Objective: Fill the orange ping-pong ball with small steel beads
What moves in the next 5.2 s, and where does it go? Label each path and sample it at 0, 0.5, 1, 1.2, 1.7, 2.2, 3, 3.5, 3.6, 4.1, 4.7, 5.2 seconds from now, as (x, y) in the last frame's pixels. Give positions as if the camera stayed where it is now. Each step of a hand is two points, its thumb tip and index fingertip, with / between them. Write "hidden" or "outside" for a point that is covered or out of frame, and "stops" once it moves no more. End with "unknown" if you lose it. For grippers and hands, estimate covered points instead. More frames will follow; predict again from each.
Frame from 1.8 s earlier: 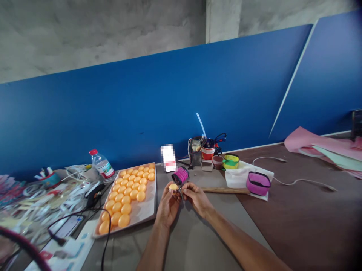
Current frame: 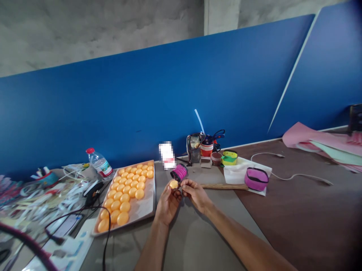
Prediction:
left hand: (171, 186)/(173, 181) (173, 187)/(174, 181) (173, 186)/(176, 181) (171, 185)/(176, 185) (169, 183)/(179, 189) (174, 185)/(181, 185) unknown

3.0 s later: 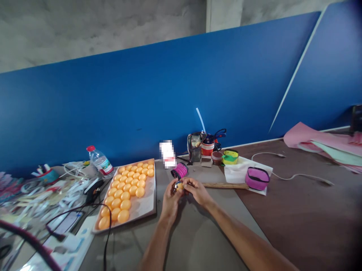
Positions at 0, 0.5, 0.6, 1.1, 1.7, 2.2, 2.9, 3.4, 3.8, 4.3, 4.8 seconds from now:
orange ping-pong ball with beads: (179, 187) (179, 187) (178, 186) (178, 187) (178, 187) (179, 187) (180, 187) (168, 186) (170, 185) (170, 185) (173, 185)
right hand: (183, 185)/(186, 187) (184, 186)/(184, 187) (183, 187)/(183, 188) (183, 188)/(183, 189) (183, 188)/(183, 190) (183, 188)/(184, 190) (183, 188)/(184, 190) (183, 193)/(177, 186) (184, 191)/(180, 190) (184, 189)/(180, 190) (190, 184)/(184, 184)

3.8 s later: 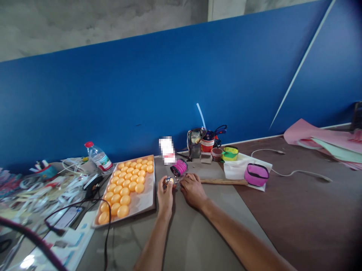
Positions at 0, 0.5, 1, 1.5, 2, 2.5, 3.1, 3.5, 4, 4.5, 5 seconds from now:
orange ping-pong ball with beads: (169, 181) (169, 182) (172, 182) (174, 183) (177, 183) (177, 183) (178, 184) (178, 183) (179, 185) (175, 182) (174, 183)
left hand: (171, 180)/(167, 177) (172, 181)/(168, 177) (175, 181)/(171, 177) (179, 182)/(174, 177) (181, 184)/(177, 178) (181, 185)/(176, 178) (182, 186)/(178, 179) (181, 186)/(178, 179) (181, 187)/(180, 180) (178, 184)/(174, 177) (179, 183)/(173, 179)
right hand: (183, 187)/(179, 186) (183, 185)/(179, 186) (189, 180)/(183, 181) (185, 180)/(184, 178) (182, 181)/(184, 183) (181, 181)/(183, 185) (182, 184)/(184, 185) (182, 182)/(184, 186) (181, 184)/(184, 186) (193, 176)/(192, 176) (195, 181)/(194, 181)

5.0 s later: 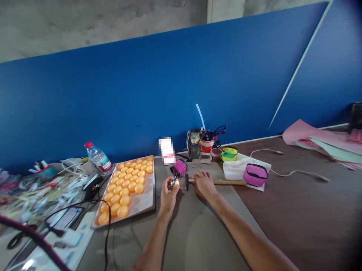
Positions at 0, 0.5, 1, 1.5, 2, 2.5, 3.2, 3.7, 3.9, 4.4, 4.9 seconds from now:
wooden-handled hammer: (216, 182) (215, 180) (210, 184) (211, 185) (207, 186) (207, 187) (205, 188) (205, 186) (205, 186) (207, 188) (213, 183)
right hand: (195, 181)/(194, 182) (192, 176)/(188, 172) (187, 182)/(183, 182) (187, 182)/(183, 181) (185, 184)/(181, 184) (184, 185)/(180, 184) (184, 186)/(178, 186) (184, 185)/(179, 185) (183, 185)/(178, 184) (186, 184)/(180, 183) (190, 178)/(187, 174)

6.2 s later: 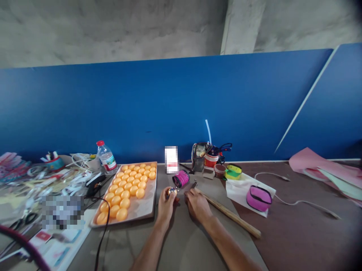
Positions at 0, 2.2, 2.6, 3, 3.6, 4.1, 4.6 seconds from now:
orange ping-pong ball with beads: (171, 191) hidden (178, 194) (179, 194) (179, 196) (180, 197) (174, 195)

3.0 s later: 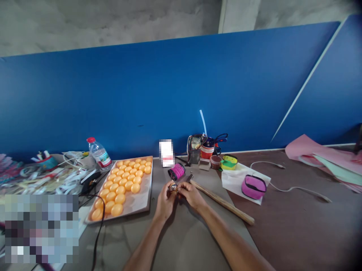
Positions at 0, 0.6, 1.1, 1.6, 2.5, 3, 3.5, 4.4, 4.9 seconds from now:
orange ping-pong ball with beads: (174, 187) (174, 189) (175, 190) (169, 188) (159, 186) (160, 185) (160, 187) (162, 185) (164, 185)
right hand: (177, 189)/(178, 192) (178, 190)/(179, 191) (178, 191)/(180, 191) (180, 187)/(180, 188) (173, 197)/(172, 193) (179, 192)/(174, 182) (173, 187)/(174, 174) (178, 191)/(178, 181) (182, 173)/(183, 167)

